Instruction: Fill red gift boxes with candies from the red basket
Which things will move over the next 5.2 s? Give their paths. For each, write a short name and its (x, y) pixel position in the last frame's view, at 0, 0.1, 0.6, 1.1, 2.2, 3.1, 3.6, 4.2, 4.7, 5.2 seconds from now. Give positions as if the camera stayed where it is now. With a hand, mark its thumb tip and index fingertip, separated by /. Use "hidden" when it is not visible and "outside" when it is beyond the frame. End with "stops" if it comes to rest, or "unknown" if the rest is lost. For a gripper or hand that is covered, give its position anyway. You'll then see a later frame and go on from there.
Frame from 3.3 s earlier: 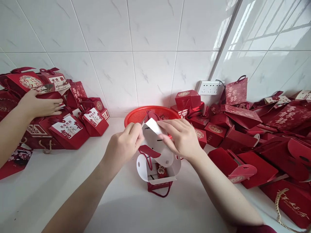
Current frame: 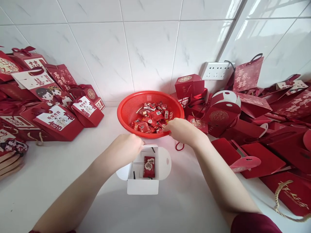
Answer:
small red gift box with cord handles: (144, 167) (145, 166) (145, 161) (155, 158) stops
bunch of red and white wrapped candies: hidden hidden hidden hidden (151, 121) (150, 125) (153, 135) (156, 139) (153, 149) (153, 159)
left hand: (146, 145)/(136, 156) (145, 145)/(136, 156) (142, 139)/(137, 147) (150, 139)/(145, 146) (152, 139)/(144, 144) (152, 133)/(151, 136) (152, 142)/(147, 146) (154, 146)/(147, 149) (139, 125)/(138, 126) (138, 125)/(134, 133)
right hand: (177, 130)/(168, 135) (180, 131)/(172, 137) (179, 131)/(169, 134) (163, 129)/(161, 130) (153, 123)/(152, 125) (151, 124)/(149, 122) (151, 138)/(146, 125) (153, 142)/(147, 134) (157, 146)/(152, 146) (165, 124)/(162, 126)

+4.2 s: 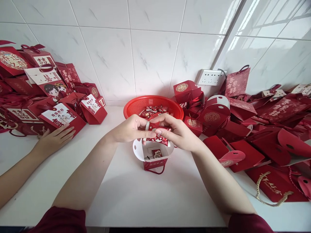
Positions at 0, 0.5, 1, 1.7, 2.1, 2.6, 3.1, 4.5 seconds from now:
small red gift box with cord handles: (155, 154) (155, 154) (155, 154) (155, 154) (155, 154) (155, 154) (155, 154) (155, 164)
bunch of red and white wrapped candies: (156, 134) (153, 145) (153, 153) stops
small red and white wrapped candy: hidden hidden hidden hidden hidden hidden (152, 118) (167, 110)
left hand: (157, 136)/(150, 140) (142, 120)/(141, 122) (140, 122)/(136, 129) (139, 120)/(137, 129) (139, 121)/(138, 129) (140, 121)/(138, 129) (140, 120)/(137, 130) (146, 143)/(137, 144)
right hand: (157, 131)/(152, 126) (158, 138)/(154, 139) (165, 121)/(162, 123) (153, 128)/(155, 126) (153, 128)/(152, 129) (151, 129)/(149, 127) (153, 122)/(153, 120) (171, 112)/(174, 110)

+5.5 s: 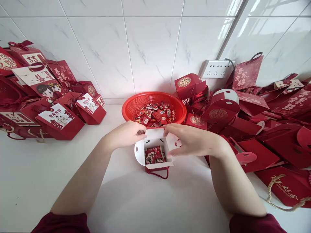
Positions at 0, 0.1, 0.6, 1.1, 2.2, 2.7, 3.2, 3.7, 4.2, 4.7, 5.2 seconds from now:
small red gift box with cord handles: (156, 154) (156, 154) (159, 158) (159, 157) (161, 162) (117, 146) (107, 128) (114, 119) (112, 111) (113, 109) (112, 107)
right hand: (169, 155)/(165, 140) (170, 163)/(166, 145) (173, 148)/(171, 145) (178, 140)/(183, 143) (164, 157)/(160, 154) (174, 138)/(174, 140) (162, 136)/(162, 130) (162, 135)/(162, 127) stops

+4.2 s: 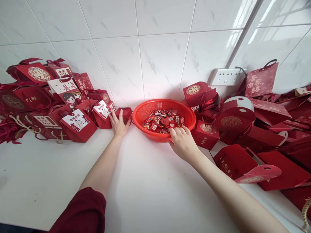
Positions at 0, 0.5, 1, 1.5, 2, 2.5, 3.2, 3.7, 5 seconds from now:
red gift box with arched flaps and gold emblem: (235, 117) (235, 117) (235, 117) (235, 117) (235, 117) (235, 117) (238, 108) (229, 113) (178, 165)
small red gift box with cord handles: (124, 116) (124, 114) (124, 112) (124, 108) (119, 107) (119, 105) (119, 107) stops
left hand: (130, 120)/(121, 109) (130, 119)/(120, 108) (129, 116)/(124, 108) (128, 113)/(123, 104) (128, 113)/(123, 104) (129, 111)/(123, 103) (136, 134)/(130, 125) (132, 119)/(134, 109) (192, 198)/(175, 179)
right hand: (171, 139)/(171, 134) (171, 139)/(170, 133) (171, 138)/(170, 134) (171, 138)/(169, 133) (171, 137)/(167, 132) (168, 139)/(166, 129) (229, 111)/(231, 101) (259, 112)/(247, 107) (181, 163)/(193, 176)

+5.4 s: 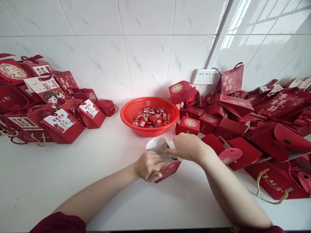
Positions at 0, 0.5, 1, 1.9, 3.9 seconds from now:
red gift box with arched flaps and gold emblem: (163, 159) (146, 158) stops
left hand: (162, 178)/(161, 174) (144, 127)/(146, 118) (141, 130)/(139, 126) (134, 128)/(132, 126) (103, 102)/(110, 118)
right hand: (168, 149)/(178, 151) (160, 138)/(166, 143) (167, 122)/(165, 124) (155, 127)/(149, 124) (142, 138)/(140, 130)

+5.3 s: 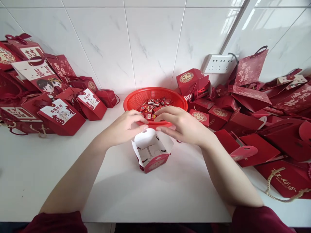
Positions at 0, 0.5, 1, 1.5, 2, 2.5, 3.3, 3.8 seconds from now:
red gift box with arched flaps and gold emblem: (152, 151) (152, 150) (151, 151) (152, 148) (159, 151) (158, 144) stops
red candy packet with round patterns: hidden hidden hidden (156, 110) (171, 110) (163, 125) (158, 146) (158, 146)
left hand: (149, 125)/(149, 122) (148, 134)/(147, 119) (150, 139)/(147, 117) (150, 136)/(147, 116) (151, 135)/(137, 139) (151, 126)/(141, 131) (146, 126)/(144, 124) (147, 126)/(144, 124)
right hand: (159, 130)/(155, 125) (155, 123)/(150, 120) (148, 123)/(148, 122) (155, 108)/(153, 114) (173, 112)/(171, 112) (172, 125)/(169, 122) (159, 110)/(157, 111) (154, 120)/(154, 119)

